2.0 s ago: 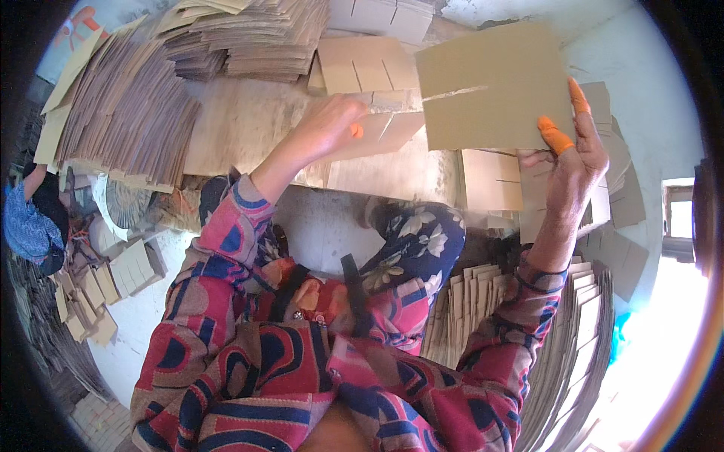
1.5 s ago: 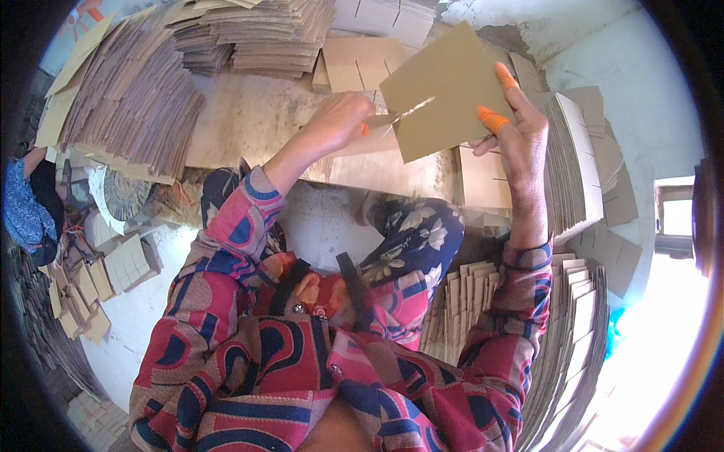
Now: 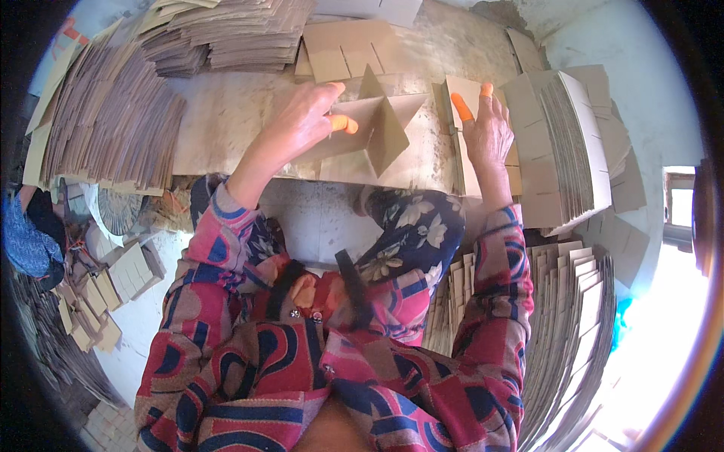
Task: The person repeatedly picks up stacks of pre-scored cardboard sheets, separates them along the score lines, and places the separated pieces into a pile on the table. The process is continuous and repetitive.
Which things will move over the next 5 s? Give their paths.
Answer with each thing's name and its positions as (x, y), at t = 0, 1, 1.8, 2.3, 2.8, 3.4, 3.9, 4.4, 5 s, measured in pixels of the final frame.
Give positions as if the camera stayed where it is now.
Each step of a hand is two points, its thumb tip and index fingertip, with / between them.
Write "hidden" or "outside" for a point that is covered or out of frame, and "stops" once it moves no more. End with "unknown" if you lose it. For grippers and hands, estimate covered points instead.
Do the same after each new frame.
two-slot cardboard sheet: (360, 122) (334, 127) (312, 142) (313, 141) (320, 126) (332, 150) (340, 36) outside outside
single-slot cardboard piece: (382, 122) (378, 123) (383, 151) (386, 152) (377, 122) (358, 147) (424, 31) outside hidden
single-slot cardboard piece: (468, 104) (482, 30) (364, 66) (342, 101) (344, 136) (335, 144) (301, 43) outside hidden
left hand: (346, 129)/(341, 97) (306, 134)/(294, 103) (314, 122)/(313, 115) (321, 121)/(320, 114) (326, 127)/(324, 73) (325, 130)/(337, 108) (324, 114)/(365, 72) outside (304, 41)/(290, 7)
right hand: (450, 104)/(486, 84) (544, 57)/(555, 34) (429, 57)/(428, 22) (370, 113)/(359, 76) (355, 115)/(400, 70) (391, 139)/(371, 124) (430, 120)/(434, 87) (423, 171)/(423, 145) (456, 140)/(468, 126)

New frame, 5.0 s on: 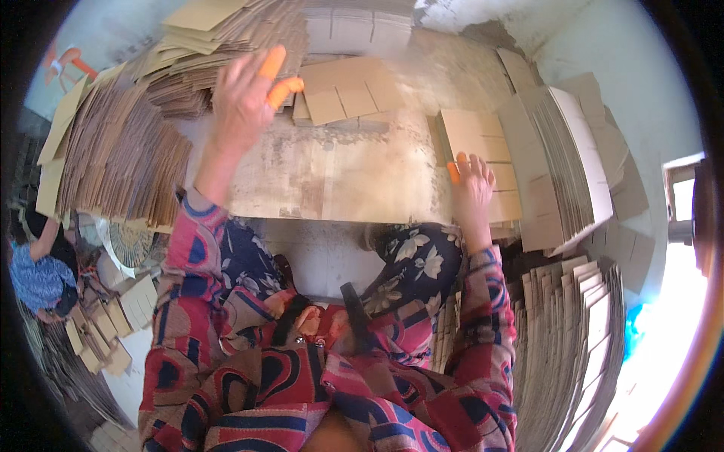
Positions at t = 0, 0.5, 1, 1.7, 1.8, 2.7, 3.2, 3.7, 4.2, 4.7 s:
two-slot cardboard sheet: (348, 90) (348, 90) (352, 95) (366, 86) (362, 93) (347, 186) (333, 191) (338, 184) (346, 183) (346, 182)
single-slot cardboard piece: (475, 136) (475, 136) (475, 129) (489, 109) (508, 111) (403, 169) (359, 180) (355, 198) (375, 193) (378, 192)
left hand: (296, 87)/(280, 54) (356, 136)/(344, 104) (357, 132)/(355, 111) (359, 92)/(357, 87) (355, 86)/(356, 82) (349, 171)/(341, 164) (345, 165)/(342, 161) (349, 166)/(343, 156) (321, 181)/(308, 138) (314, 187)/(299, 152)
right hand: (453, 171)/(464, 155) (446, 155)/(472, 150) (458, 148)/(465, 151) (494, 140)/(510, 117) (513, 138)/(537, 116) (467, 152)/(487, 96) (404, 165)/(409, 116) (375, 196)/(393, 147) (452, 204)/(483, 189) (457, 196)/(480, 195)

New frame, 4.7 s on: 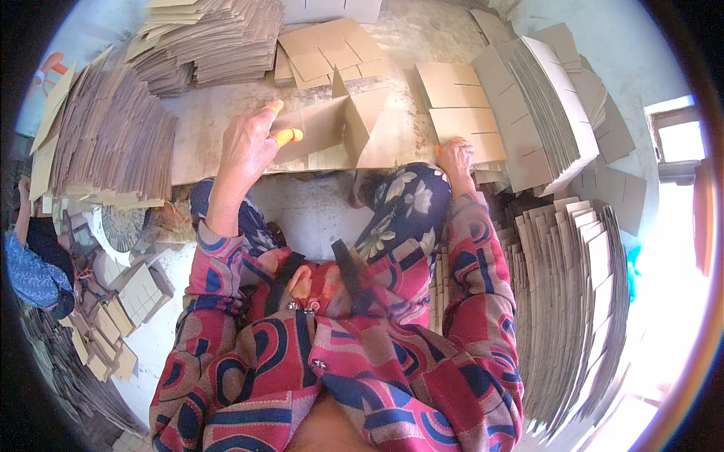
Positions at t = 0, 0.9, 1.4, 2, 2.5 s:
two-slot cardboard sheet: (322, 124) (303, 134) (289, 144) (296, 140) (296, 147)
single-slot cardboard piece: (351, 116) (346, 155) (348, 153) (334, 126) (315, 145)
single-slot cardboard piece: (468, 133) (315, 70) (240, 119) (240, 136) (215, 164)
left hand: (293, 135)/(276, 105) (284, 135)/(281, 124) (285, 134)/(284, 130) (291, 135)/(286, 118) (278, 126)/(277, 96)
right hand: (436, 145)/(459, 143) (430, 44)/(435, 3) (333, 89)/(325, 52) (305, 145)/(338, 76) (344, 129)/(304, 101)

